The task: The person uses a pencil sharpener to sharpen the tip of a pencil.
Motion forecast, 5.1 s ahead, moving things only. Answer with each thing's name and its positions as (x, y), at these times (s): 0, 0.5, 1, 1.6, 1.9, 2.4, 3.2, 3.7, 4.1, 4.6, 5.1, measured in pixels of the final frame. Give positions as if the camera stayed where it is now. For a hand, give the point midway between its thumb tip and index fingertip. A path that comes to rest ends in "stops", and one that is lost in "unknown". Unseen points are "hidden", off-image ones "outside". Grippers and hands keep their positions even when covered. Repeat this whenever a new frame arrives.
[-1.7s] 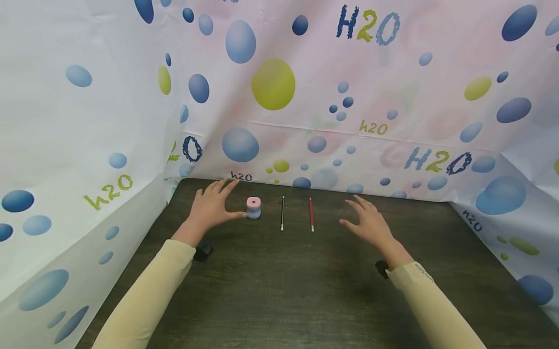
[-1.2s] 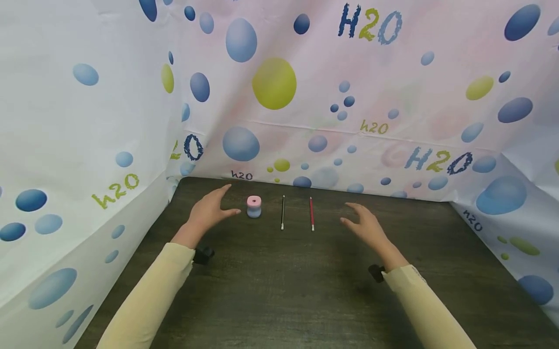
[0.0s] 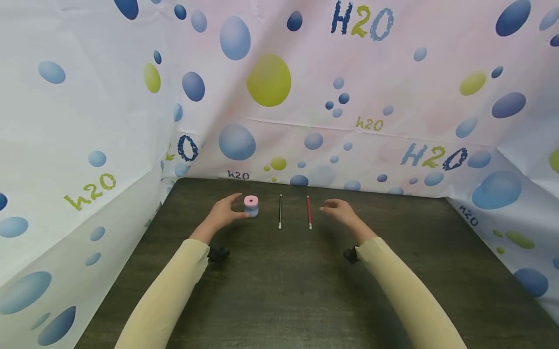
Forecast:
right hand: (323, 206) (316, 203) (313, 206) (312, 205) (311, 209) (309, 210) (307, 213) (307, 212) (310, 212) (313, 210) (313, 208)

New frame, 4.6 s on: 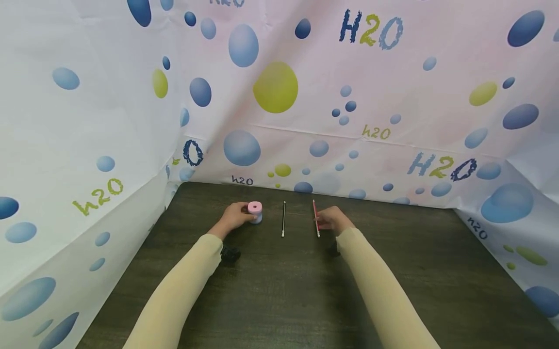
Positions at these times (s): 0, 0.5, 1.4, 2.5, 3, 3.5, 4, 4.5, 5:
pink and light blue pencil sharpener: (255, 211) (254, 210) (250, 201) (244, 198) (244, 201) (251, 209) (257, 215) (264, 222) (270, 230)
red pencil: (316, 218) (317, 216) (319, 211) (315, 197) (318, 206) (320, 217) (318, 225) (316, 231) (314, 236)
left hand: (252, 212) (251, 210) (248, 201) (241, 197) (240, 202) (246, 209) (255, 215) (261, 222) (268, 231)
right hand: (317, 217) (317, 215) (319, 207) (314, 195) (316, 204) (319, 217) (318, 226) (316, 233) (314, 239)

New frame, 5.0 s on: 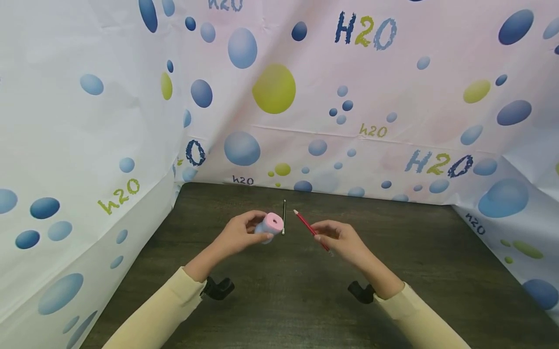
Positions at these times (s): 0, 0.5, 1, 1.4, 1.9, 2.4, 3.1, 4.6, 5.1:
pink and light blue pencil sharpener: (270, 226) (273, 227) (275, 227) (275, 226) (274, 232) (276, 238) (277, 233) (283, 230) (282, 233)
red pencil: (313, 231) (311, 237) (311, 237) (311, 238) (309, 241) (310, 243) (310, 237) (316, 231) (315, 241)
left hand: (268, 227) (272, 228) (274, 228) (275, 227) (277, 233) (278, 239) (280, 235) (273, 230) (274, 233)

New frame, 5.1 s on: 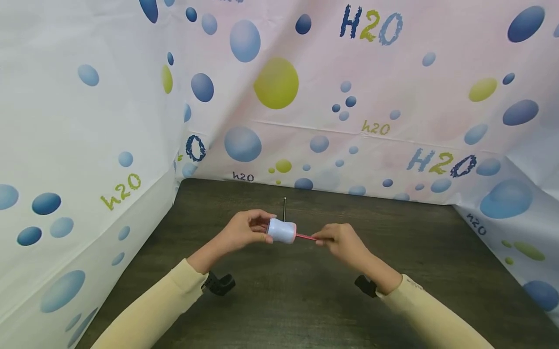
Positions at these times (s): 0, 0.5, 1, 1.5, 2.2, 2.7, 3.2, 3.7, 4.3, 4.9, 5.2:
left hand: (274, 230) (270, 226) (269, 230) (271, 238) (274, 225) (271, 234) (270, 237) (271, 231) (268, 232) (267, 241) (268, 235)
right hand: (314, 243) (313, 238) (318, 233) (312, 245) (317, 235) (320, 232) (314, 241) (312, 239) (315, 234) (308, 246) (306, 247)

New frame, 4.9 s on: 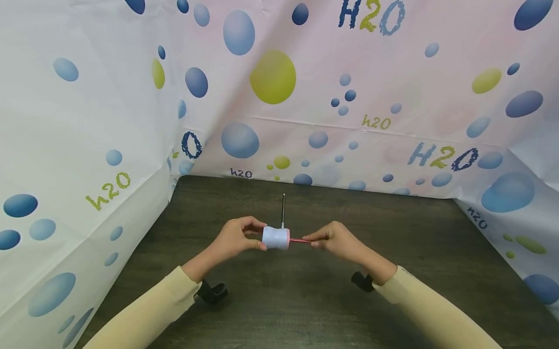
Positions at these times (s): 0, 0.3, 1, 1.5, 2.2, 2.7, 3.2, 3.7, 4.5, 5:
pink and light blue pencil sharpener: (276, 238) (276, 232) (283, 227) (281, 233) (284, 230) (282, 233) stops
red pencil: (309, 241) (309, 243) (315, 230) (313, 236) (317, 240) (315, 234) (317, 245) (312, 237) stops
left hand: (265, 239) (266, 233) (266, 224) (270, 233) (267, 221) (270, 233) (272, 240) (270, 228) (269, 236) (272, 227)
right hand: (307, 244) (306, 245) (315, 233) (313, 240) (315, 241) (317, 235) (314, 247) (311, 240) (311, 240) (315, 239)

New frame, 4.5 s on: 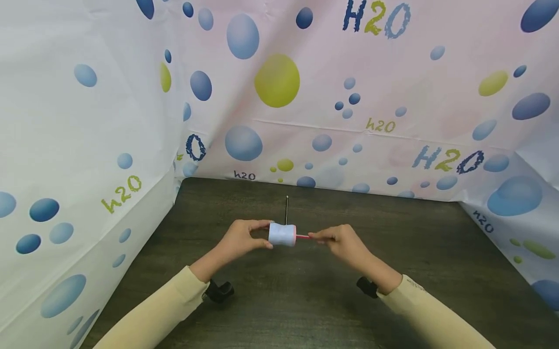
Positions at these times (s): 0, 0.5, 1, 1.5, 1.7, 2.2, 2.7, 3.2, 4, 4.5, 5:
pink and light blue pencil sharpener: (282, 235) (284, 237) (284, 237) (285, 236) (288, 237) (291, 224) (289, 230) (292, 237) (292, 226) (289, 233) (289, 231)
red pencil: (314, 238) (316, 237) (317, 237) (317, 236) (321, 243) (322, 227) (321, 231) (324, 245) (323, 226) (320, 236) (322, 238)
left hand: (272, 236) (275, 227) (274, 240) (275, 238) (277, 238) (275, 216) (279, 232) (281, 238) (277, 227) (278, 233) (281, 227)
right hand: (313, 241) (318, 240) (319, 239) (318, 240) (318, 243) (322, 231) (325, 231) (321, 245) (325, 228) (321, 238) (319, 240)

